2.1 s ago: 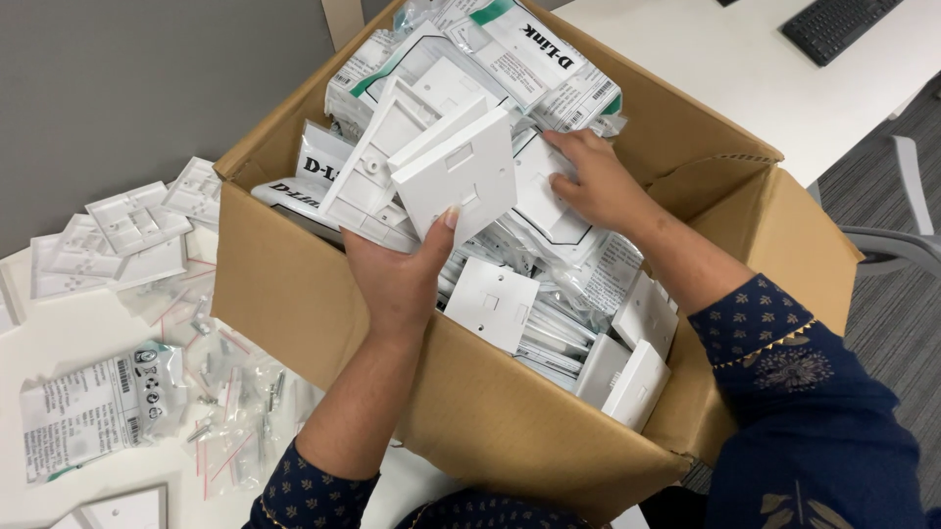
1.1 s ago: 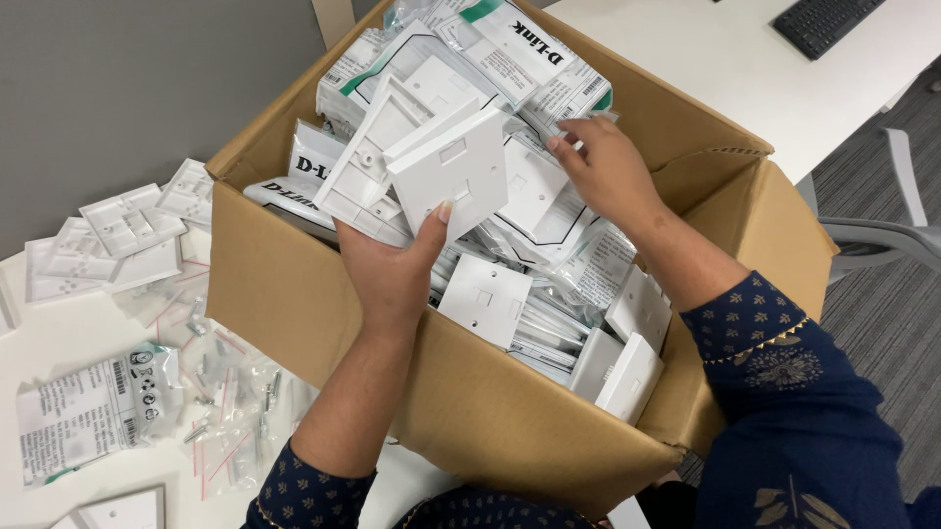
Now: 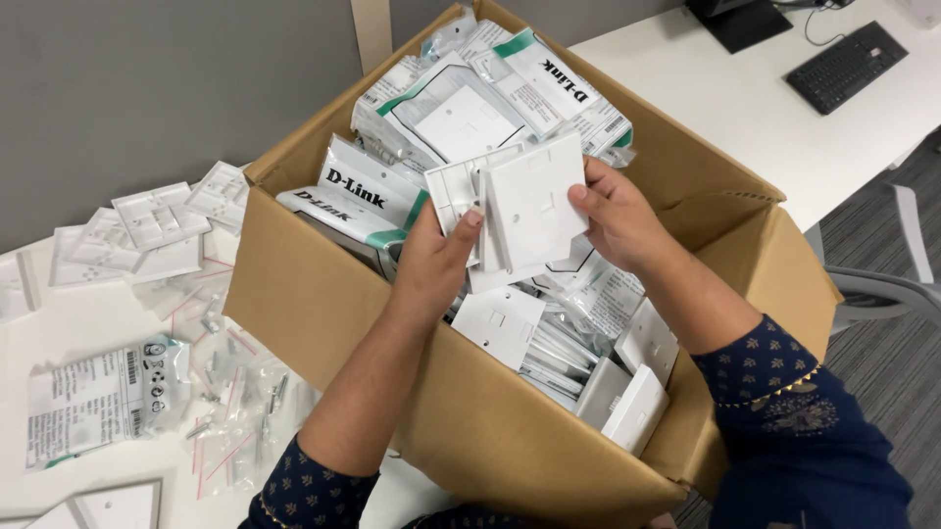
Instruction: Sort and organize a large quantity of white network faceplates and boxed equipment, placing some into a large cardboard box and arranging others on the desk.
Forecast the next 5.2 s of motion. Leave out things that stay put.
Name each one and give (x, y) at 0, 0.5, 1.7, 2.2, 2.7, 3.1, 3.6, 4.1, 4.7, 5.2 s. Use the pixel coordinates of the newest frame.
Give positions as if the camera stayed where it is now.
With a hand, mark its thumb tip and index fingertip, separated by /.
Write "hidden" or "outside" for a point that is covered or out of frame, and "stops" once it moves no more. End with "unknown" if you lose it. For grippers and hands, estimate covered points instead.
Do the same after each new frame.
small stack of white faceplates: (537, 201) (589, 143) hidden hidden hidden (654, 293) (690, 275) (690, 275) hidden hidden
white single-port faceplate: hidden (514, 222) (510, 216) (508, 218) (500, 221) (500, 222) (518, 236) (692, 143) (661, 271) (661, 283)
white faceplate with ribbed back: (460, 198) (454, 202) (443, 192) (443, 198) (439, 198) (439, 200) (461, 213) (472, 218) stops
left hand: (476, 211)/(473, 187) (503, 248)/(482, 196) (495, 244)/(456, 192) (494, 245)/(456, 197) (488, 246)/(456, 196) (488, 245)/(456, 193) (498, 260)/(468, 204) (483, 240)/(464, 207) stops
right hand: (573, 184)/(552, 169) (636, 136)/(624, 127) (656, 238)/(657, 233) (605, 248)/(601, 236) (650, 243)/(648, 239) (658, 260)/(660, 255) (595, 180)/(597, 150) (746, 122)/(739, 106) (672, 262)/(678, 227) (660, 271)/(678, 275)

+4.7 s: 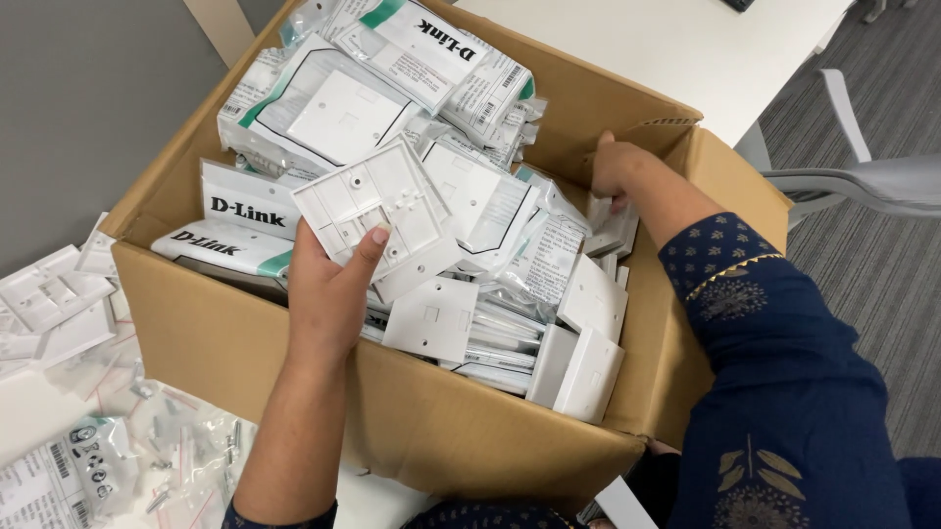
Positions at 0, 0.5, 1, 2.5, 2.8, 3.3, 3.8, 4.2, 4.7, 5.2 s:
white single-port faceplate: (603, 210) (604, 223) (606, 218) (617, 177) (600, 214) hidden hidden hidden hidden hidden
white faceplate with ribbed back: (366, 210) (368, 207) (369, 207) (397, 233) (393, 234) (391, 231) (391, 230) (386, 229) (388, 229) (380, 234)
white single-port faceplate: (594, 297) (594, 297) (594, 297) (594, 297) (594, 297) (594, 297) (595, 298) (594, 297) (652, 142) (585, 187)
left hand: (384, 229)/(353, 197) (382, 226)/(352, 191) (383, 227)/(354, 194) (404, 246)/(379, 197) (402, 248)/(379, 201) (400, 245)/(377, 202) (401, 246)/(378, 200) (396, 243)/(374, 198) (401, 243)/(379, 201) (392, 246)/(368, 203)
right hand: (612, 199)/(612, 161) (601, 211)/(619, 211) (602, 194)/(618, 186) (631, 160)/(639, 160) (600, 195)/(605, 173) (590, 211)/(603, 212) (602, 283)/(593, 258) (592, 290)/(586, 278) (665, 122)/(677, 103) (589, 169)/(600, 179)

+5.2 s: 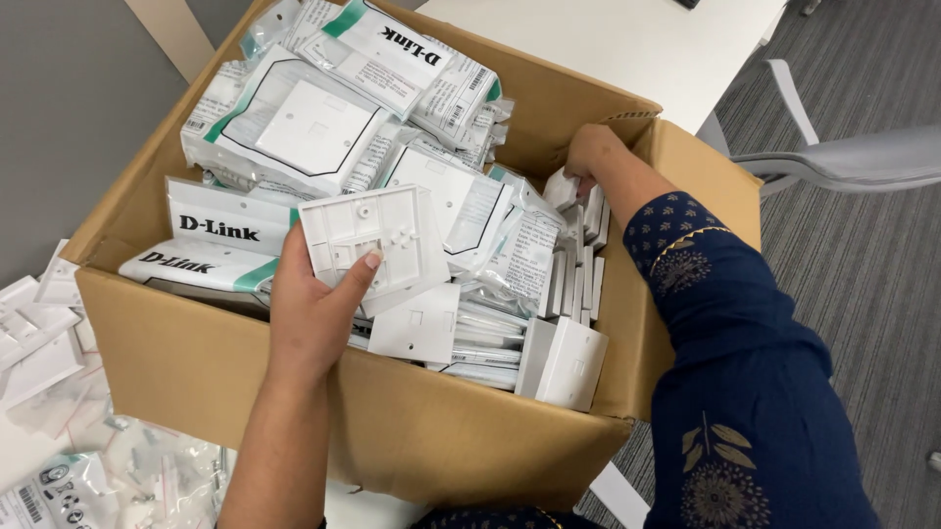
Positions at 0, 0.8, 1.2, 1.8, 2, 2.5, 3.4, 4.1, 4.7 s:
white faceplate with ribbed back: (362, 242) (406, 253) (435, 224) (544, 158) (519, 159) (523, 160) (529, 162) hidden hidden
white single-port faceplate: hidden hidden (375, 264) (398, 255) stops
left hand: (374, 254)/(348, 212) (407, 269)/(389, 214) (408, 278)/(383, 231) (375, 244)/(374, 216) (376, 245)/(381, 229) (376, 250)/(379, 234) stops
right hand: (565, 172)/(577, 181) (519, 142)/(532, 141) (454, 210)/(444, 181) (552, 146)/(568, 116) (528, 155)/(528, 142) (550, 177)/(559, 186) (546, 181)/(536, 128) (597, 183)/(574, 190) (589, 205)/(543, 191)

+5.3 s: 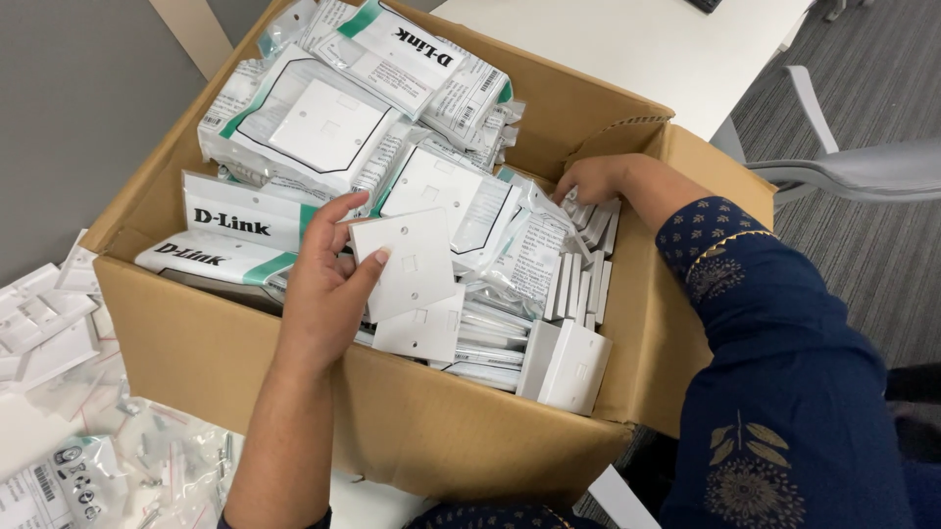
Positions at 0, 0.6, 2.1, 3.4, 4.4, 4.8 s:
white single-port faceplate: (403, 263) (435, 266) hidden hidden hidden hidden
printed plastic packet: (56, 485) (56, 485) (56, 485) (28, 512) outside outside
left hand: (384, 254)/(368, 199) (418, 289)/(424, 238) outside outside outside outside
right hand: (588, 198)/(554, 204) (445, 280)/(414, 232) (443, 363)/(409, 357) (130, 478)/(79, 477) outside outside/(67, 498)

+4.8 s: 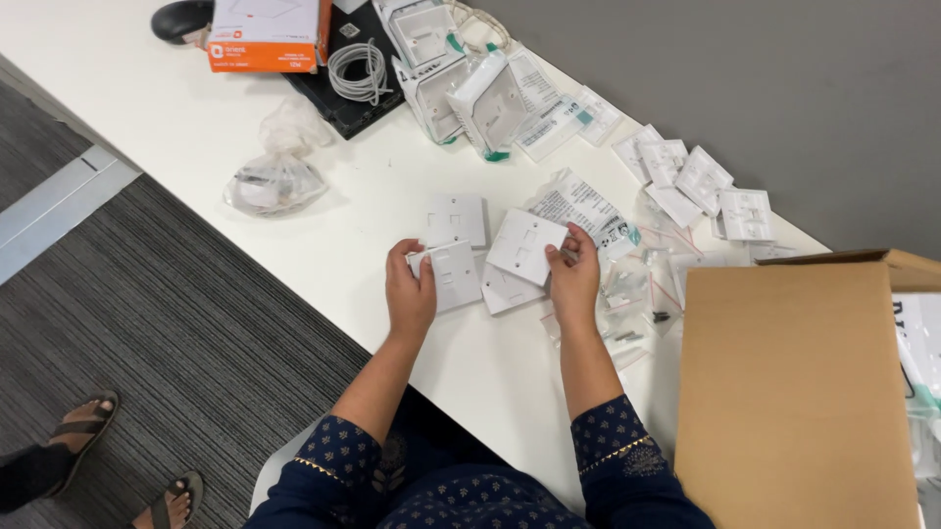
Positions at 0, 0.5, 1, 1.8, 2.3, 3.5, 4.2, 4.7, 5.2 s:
white two-port faceplate: (526, 245) (509, 255) (463, 272) (466, 274) (467, 266) hidden hidden hidden hidden
white network faceplate: (445, 276) (441, 282) (434, 300) (436, 302) (440, 296) (422, 289) (436, 289) (443, 305) (446, 289)
bunch of white faceplates: (673, 173) (673, 173) (673, 173) (667, 163) (567, 164) (482, 267) stops
white single-port faceplate: hidden hidden hidden hidden hidden hidden (715, 152) (511, 274) (520, 269)
left hand: (425, 258)/(413, 241) (423, 265)/(402, 241) (418, 268)/(428, 265) (442, 271)/(433, 263) (441, 265)/(430, 259) (419, 262)/(403, 240) (431, 261)/(414, 238) (437, 272)/(424, 250) (425, 260)/(427, 245)
right hand: (548, 249)/(567, 226) (529, 260)/(544, 229) (487, 271)/(488, 234) (648, 194)/(673, 158) (585, 198)/(586, 158) (653, 185)/(690, 173) (703, 166)/(715, 161) (512, 247)/(506, 247) (583, 139)/(579, 128)

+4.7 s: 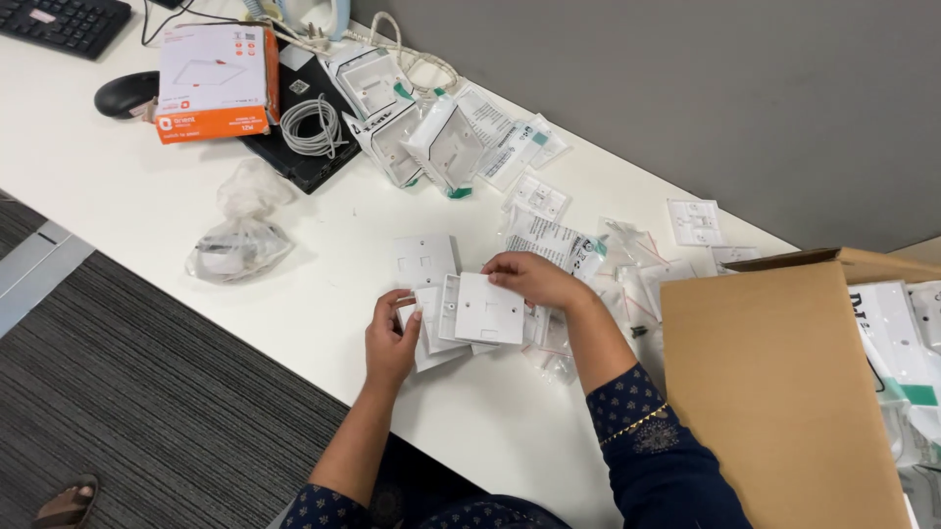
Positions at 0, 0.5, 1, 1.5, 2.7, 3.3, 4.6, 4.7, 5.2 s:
white network faceplate: (428, 344) (429, 328) (427, 325) (426, 333) (426, 335) (432, 330) (430, 325) (433, 322) hidden
white network faceplate: (545, 143) (550, 131) (586, 165) (564, 153) hidden hidden hidden hidden hidden
bagged white D-Link back box: (447, 145) (447, 145) (447, 145) (447, 145) (441, 144) (463, 110) (490, 142) (495, 173) (514, 288)
left hand: (419, 312)/(404, 291) (405, 301)/(406, 286) (411, 296)/(412, 285) (406, 303)/(404, 293) (413, 305)/(407, 291) (418, 302)/(408, 286) (414, 303)/(402, 278) (414, 300)/(399, 275) (492, 296)/(443, 219)
right hand: (490, 279)/(484, 280) (548, 167)/(544, 156) (565, 187)/(569, 185) (565, 179)/(571, 169) (437, 206)/(442, 147) (454, 154)/(492, 84) (541, 118)/(536, 107) (546, 135)/(540, 127) (519, 249)/(513, 249)

